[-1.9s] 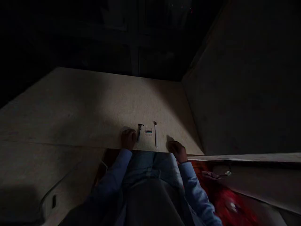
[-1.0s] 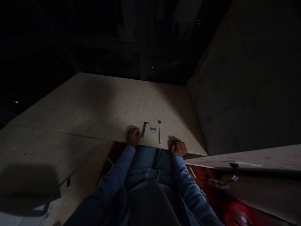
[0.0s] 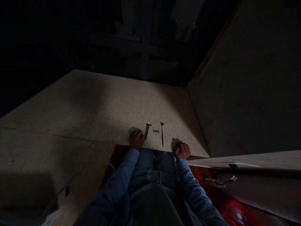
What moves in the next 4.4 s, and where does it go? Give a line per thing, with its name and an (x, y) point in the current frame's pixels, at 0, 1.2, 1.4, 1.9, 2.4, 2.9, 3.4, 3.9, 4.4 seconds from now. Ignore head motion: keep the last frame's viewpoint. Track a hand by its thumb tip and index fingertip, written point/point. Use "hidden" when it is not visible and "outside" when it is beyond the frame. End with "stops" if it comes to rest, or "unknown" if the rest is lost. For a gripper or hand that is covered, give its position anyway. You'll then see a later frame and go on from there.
left hand: (142, 134)/(144, 133) (141, 133)/(143, 133) (141, 133)/(143, 133) (141, 133)/(143, 133) (141, 134)/(143, 134) (141, 134)/(143, 133) (142, 133)/(143, 134) (143, 132)/(143, 131) (148, 134)/(148, 130)

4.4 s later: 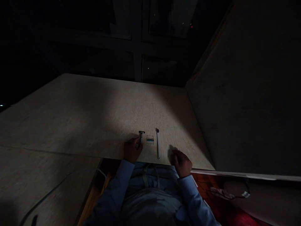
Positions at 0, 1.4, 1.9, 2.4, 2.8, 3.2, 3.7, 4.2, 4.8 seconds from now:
dark and silver razor handle: (140, 141) (145, 144) (145, 143) (145, 142) (144, 147) (149, 150) (151, 152) (150, 153) (154, 157)
dark razor blade cartridge: (142, 132) (150, 137) (151, 134) (150, 133) (148, 135) (155, 142) (159, 146) (157, 146) (161, 152)
left hand: (141, 143)/(141, 139) (145, 148)/(143, 144) (147, 140)/(146, 142) (146, 138)/(146, 142) (147, 143)/(145, 143) (149, 146)/(151, 147) (154, 146)/(153, 149) (151, 148)/(153, 152) (156, 154)/(156, 160)
right hand: (175, 154)/(172, 151) (175, 154)/(173, 151) (175, 153)/(173, 150) (175, 154)/(173, 151) (176, 153)/(173, 150) (171, 154)/(168, 149) (160, 152)/(160, 141) (158, 152)/(156, 142) (162, 158)/(156, 147)

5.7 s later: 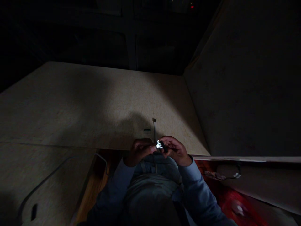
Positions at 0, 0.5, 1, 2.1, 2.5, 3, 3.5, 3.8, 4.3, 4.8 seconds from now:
dark and silver razor handle: (155, 146) (156, 144) (154, 139) (163, 135) (163, 133) (163, 135) stops
dark razor blade cartridge: (163, 144) (167, 141) (178, 139) (183, 138) (179, 138) (176, 138) (176, 139) (176, 140) (173, 135) (170, 141)
white toothbrush with dark bristles: (154, 133) (154, 133) (154, 133) (154, 133) (154, 133) (155, 133) (157, 135) (158, 139) (159, 137) (159, 149)
left hand: (156, 147)/(153, 155) (156, 145)/(157, 149) (155, 140)/(158, 144) (168, 136)/(166, 134) (169, 134)/(165, 130) (156, 138)/(154, 139) (157, 142)/(155, 139) (161, 141)/(158, 142) (161, 139)/(161, 135) (160, 149)/(158, 141)
right hand: (166, 153)/(158, 141) (168, 147)/(164, 135) (178, 144)/(176, 134) (180, 141)/(184, 136) (175, 142)/(179, 136) (173, 142)/(177, 136) (175, 143)/(177, 137) (175, 143)/(177, 137) (173, 140)/(174, 131) (170, 147)/(171, 136)

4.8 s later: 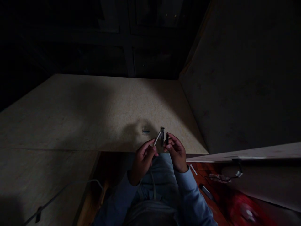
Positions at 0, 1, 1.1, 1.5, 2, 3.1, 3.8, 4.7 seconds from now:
dark razor blade cartridge: (167, 139) (164, 143) (163, 143) (164, 138) (161, 145) (155, 148) (153, 148) (151, 150)
white toothbrush with dark bristles: (155, 144) (159, 186) (156, 186) (153, 188) (148, 184) (137, 185) (131, 183) (129, 180)
left hand: (157, 146)/(155, 140) (155, 169)/(158, 154) (154, 165)/(157, 150) (154, 160)/(159, 148) (150, 165)/(152, 149) (146, 163)/(149, 148) (150, 154)/(151, 153) (147, 151)/(145, 157)
right hand: (167, 144)/(168, 135) (165, 152)/(162, 137) (163, 152)/(161, 137) (163, 146)/(162, 129) (159, 151)/(159, 136) (154, 156)/(155, 141) (151, 154)/(152, 144) (155, 153)/(152, 149)

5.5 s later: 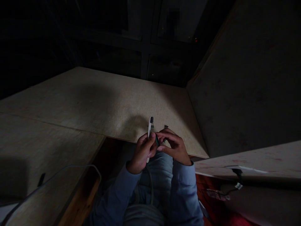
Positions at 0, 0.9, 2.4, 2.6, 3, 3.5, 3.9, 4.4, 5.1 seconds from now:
dark razor blade cartridge: (157, 141) (169, 133) (165, 133) (164, 133) (171, 130) (167, 135) stops
white toothbrush with dark bristles: (149, 138) (159, 141) (156, 140) (156, 140) (160, 144) (158, 144) (160, 147) (159, 146) (155, 141)
left hand: (156, 133)/(156, 141) (162, 141)/(164, 139) (159, 140)/(162, 142) (159, 140)/(162, 142) (162, 144)/(166, 146) (161, 143)/(164, 146) (161, 146)/(166, 149) (162, 146)/(165, 147) (157, 141)/(161, 142)
right hand: (157, 149)/(155, 135) (165, 137)/(170, 128) (163, 141)/(165, 129) (162, 139)/(164, 128) (167, 135)/(172, 125) (165, 138)/(168, 129) (166, 139)/(168, 130) (168, 141)/(170, 129) (167, 142)/(168, 130)

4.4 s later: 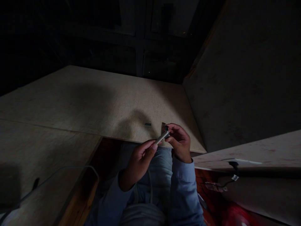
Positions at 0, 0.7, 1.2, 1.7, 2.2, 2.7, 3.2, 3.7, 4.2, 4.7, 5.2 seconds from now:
dark razor blade cartridge: (167, 131) (166, 133) (172, 129) (173, 129) (170, 127) (170, 128) (177, 134) hidden hidden hidden hidden
white toothbrush with dark bristles: (156, 144) (152, 139) (142, 130) (137, 123) (138, 123) (138, 127) stops
left hand: (159, 144)/(162, 145) (153, 139)/(158, 140) (144, 128)/(146, 130) (138, 121)/(138, 124) (140, 121)/(140, 124) stops
right hand: (164, 139)/(166, 127) (164, 140)/(165, 127) (168, 136)/(173, 126) (170, 133)/(175, 126) (167, 132)/(172, 124) (168, 134)/(172, 125) (176, 138)/(178, 132) (192, 135)/(192, 138) (199, 140)/(197, 139) (199, 139)/(199, 138) (168, 135)/(170, 133)

